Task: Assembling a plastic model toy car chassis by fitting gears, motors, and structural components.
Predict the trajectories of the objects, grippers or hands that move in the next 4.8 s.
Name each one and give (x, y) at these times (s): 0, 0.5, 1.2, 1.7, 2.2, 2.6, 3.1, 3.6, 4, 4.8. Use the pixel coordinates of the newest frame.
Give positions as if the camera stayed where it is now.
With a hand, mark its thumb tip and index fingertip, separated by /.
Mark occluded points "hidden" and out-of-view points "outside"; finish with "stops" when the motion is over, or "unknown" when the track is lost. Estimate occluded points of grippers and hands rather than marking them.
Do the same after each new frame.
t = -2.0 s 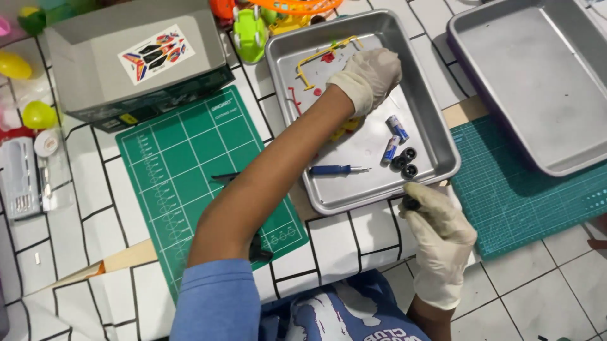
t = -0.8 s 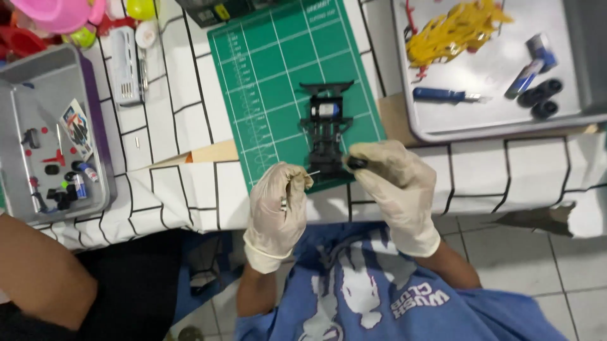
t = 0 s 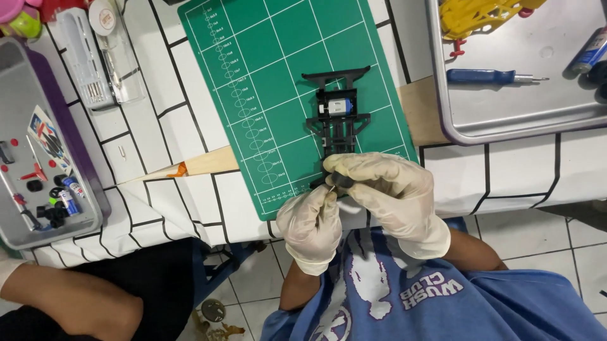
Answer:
black toy car chassis with motor: (338, 125) (338, 125) (338, 125) (338, 125) (338, 125) (338, 125) (338, 125) (338, 125) (334, 124) (319, 183)
black toy wheel: (342, 179) (341, 180) (343, 190) (332, 195) (347, 194) (355, 197) (349, 201) (404, 179) (448, 148) (420, 160)
thin metal axle: (333, 189) (330, 189) hidden hidden (339, 201) (347, 210) (343, 207) (371, 203) (412, 151) (385, 162)
left hand: (331, 194)/(332, 192) (329, 192)/(328, 186) (328, 200)/(328, 196) (325, 201)/(324, 199) (335, 205)/(336, 221) (337, 217)/(340, 222) (342, 211)/(346, 225) (366, 228)/(352, 217) (385, 155)/(297, 96) (355, 202)/(301, 139)
right hand: (343, 188)/(347, 174) (338, 187)/(343, 175) (339, 193)/(345, 181) (331, 202)/(334, 182) (340, 198)/(350, 187) (345, 202)/(354, 192) (345, 206)/(353, 196) (391, 189)/(401, 177) (438, 157)/(462, 138) (412, 164)/(416, 139)

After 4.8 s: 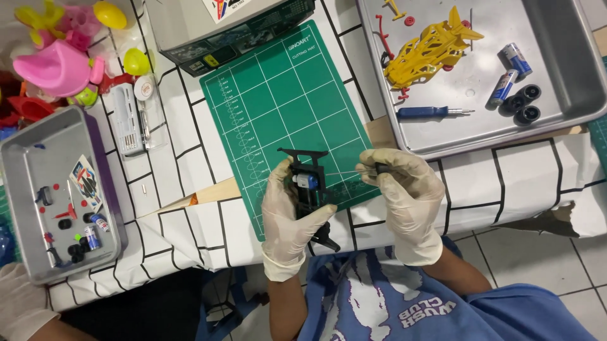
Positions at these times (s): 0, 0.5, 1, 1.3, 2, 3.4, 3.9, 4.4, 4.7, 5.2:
black toy car chassis with motor: (308, 196) (308, 196) (314, 195) (322, 192) (309, 189) (332, 175) stops
black toy wheel: (383, 170) (379, 170) (374, 173) (359, 172) hidden (352, 139) stops
thin metal axle: (356, 171) (352, 171) (348, 172) (334, 172) (320, 165) (330, 147) stops
black toy wheel: (530, 93) (530, 93) (530, 93) (530, 93) (530, 93) (531, 89) (491, 130) (294, 196) (263, 168) (265, 166)
left hand: (337, 208)/(292, 162) (336, 209)/(290, 160) (342, 211)/(294, 160) (325, 200)/(298, 162) (298, 194)/(275, 167) (377, 226)/(312, 172) (355, 228)/(327, 199) (296, 205)/(283, 192) (277, 176)/(255, 157) (325, 214)/(304, 193)
right hand: (376, 172)/(378, 154) (370, 171)/(373, 153) (364, 178)/(367, 160) (352, 179)/(355, 160) (334, 170)/(330, 157) (538, 89)/(530, 88) (487, 139)/(482, 128) (380, 187)/(377, 178) (479, 66)/(476, 35) outside

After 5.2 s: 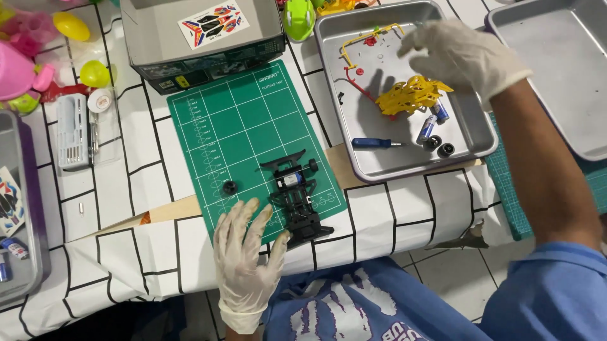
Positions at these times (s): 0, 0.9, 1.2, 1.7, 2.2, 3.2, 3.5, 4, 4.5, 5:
yellow toy car body shell: (412, 96) (430, 42) (393, 64) (402, 64) stops
small green gear: hidden (385, 96) (385, 96) (379, 93) (345, 139) (264, 193) hidden hidden hidden hidden
left hand: (287, 232)/(268, 209) (284, 238)/(276, 220) (286, 238)/(277, 220) (286, 237)/(278, 218) (309, 211)/(302, 200) (261, 204)/(264, 193) (270, 182)/(271, 173) (274, 175)/(274, 167) (275, 171)/(276, 157) (277, 166)/(277, 162)
right hand: (416, 66)/(400, 55) (418, 51)/(422, 25) (391, 74)/(380, 64) (382, 86)/(373, 80) (347, 139)/(340, 133) (322, 174)/(315, 162) (314, 172)/(309, 159) (325, 161)/(316, 153) (326, 167)/(322, 155) (327, 167)/(319, 153)

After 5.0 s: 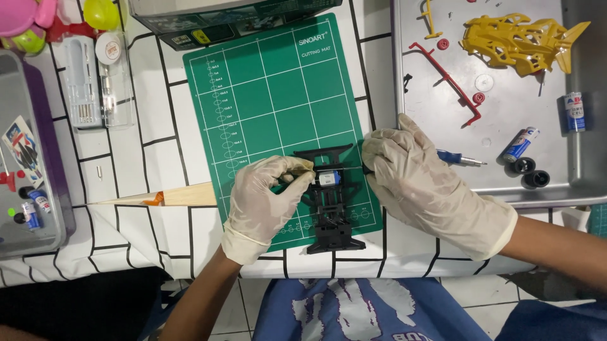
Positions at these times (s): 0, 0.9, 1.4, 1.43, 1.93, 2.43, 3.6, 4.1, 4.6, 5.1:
black toy car chassis with motor: (329, 197) (328, 195) (328, 192) (328, 192) (328, 193) (329, 192) (322, 198) (320, 199) (318, 202) (307, 199)
black toy wheel: (367, 168) (365, 164) (364, 163) (364, 163) (364, 162) (365, 159) (363, 173) (361, 172) (363, 175) (356, 194)
thin metal axle: (340, 168) (338, 165) (338, 164) (338, 164) (338, 164) (339, 163) (337, 172) (336, 171) (338, 172) (335, 181)
left hand: (311, 174)/(312, 169) (310, 173)/(308, 180) (307, 164)/(300, 185) (307, 163)/(301, 184) (308, 159)/(301, 166) (310, 160)/(306, 168) (308, 166)/(300, 175) (309, 165)/(297, 183) (309, 167)/(297, 182) (323, 207)/(300, 168)
right hand: (373, 174)/(366, 155) (400, 118)/(405, 142) (401, 114)/(406, 138) (400, 113)/(408, 138) (400, 110)/(410, 141) (405, 105)/(409, 136) (371, 155)/(371, 149) (383, 143)/(391, 152) (350, 186)/(376, 172) (347, 205)/(359, 190)

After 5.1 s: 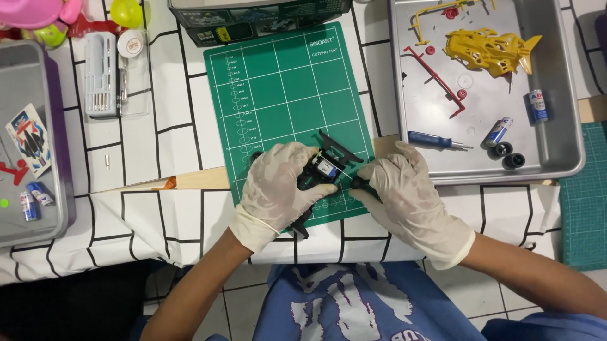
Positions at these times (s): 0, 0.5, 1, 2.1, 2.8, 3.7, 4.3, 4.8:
black toy car chassis with motor: (318, 182) (318, 186) (319, 187) (309, 178) (315, 179) (301, 189) stops
black toy wheel: (358, 184) (356, 184) (357, 184) (353, 170) (345, 173) (333, 192) (325, 205) (323, 205)
thin metal axle: (340, 171) (339, 171) (339, 172) (331, 159) (329, 159) hidden hidden hidden
black toy wheel: (256, 157) (256, 157) (256, 157) (256, 157) (256, 157) (283, 120) (316, 151) (317, 152)
left hand: (335, 185)/(313, 151) (327, 203)/(316, 161) (328, 199)/(315, 162) (335, 190)/(306, 153) (327, 198)/(312, 140) (333, 217)/(310, 176) (327, 202)/(315, 165) (325, 200)/(315, 166)
right hand: (353, 190)/(365, 174) (346, 192)/(356, 178) (346, 191)/(355, 176) (348, 174)/(353, 164) (340, 179)/(348, 166) (278, 135)/(271, 124) (321, 159)/(312, 150) (324, 155)/(314, 146)

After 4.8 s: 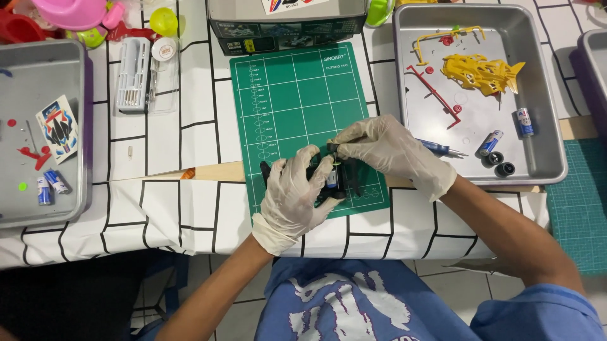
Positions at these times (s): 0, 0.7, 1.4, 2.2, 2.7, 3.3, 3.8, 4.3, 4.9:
black toy car chassis with motor: (317, 178) (317, 176) (323, 174) (307, 175) (305, 175) (344, 165) stops
black toy wheel: (338, 194) (339, 193) hidden hidden hidden (375, 148) stops
black toy wheel: (333, 148) (333, 149) (332, 152) (322, 151) (321, 151) (338, 134) stops
black toy wheel: (492, 159) (492, 159) (492, 159) (492, 159) (492, 159) (504, 152) (507, 101) (408, 149) (298, 203)
left hand: (337, 194)/(332, 158) (337, 194)/(331, 158) (339, 216)/(324, 154) (299, 207)/(276, 161) (301, 208)/(279, 166) (358, 215)/(318, 181) (353, 220)/(336, 193) (392, 216)/(390, 203) (297, 206)/(298, 194)
right hand: (341, 149)/(332, 141) (339, 149)/(327, 140) (336, 204)/(320, 144) (334, 195)/(319, 149) (338, 199)/(322, 150) (506, 160)/(510, 140) (516, 116)/(504, 98) (394, 230)/(402, 211) (512, 101)/(524, 108)

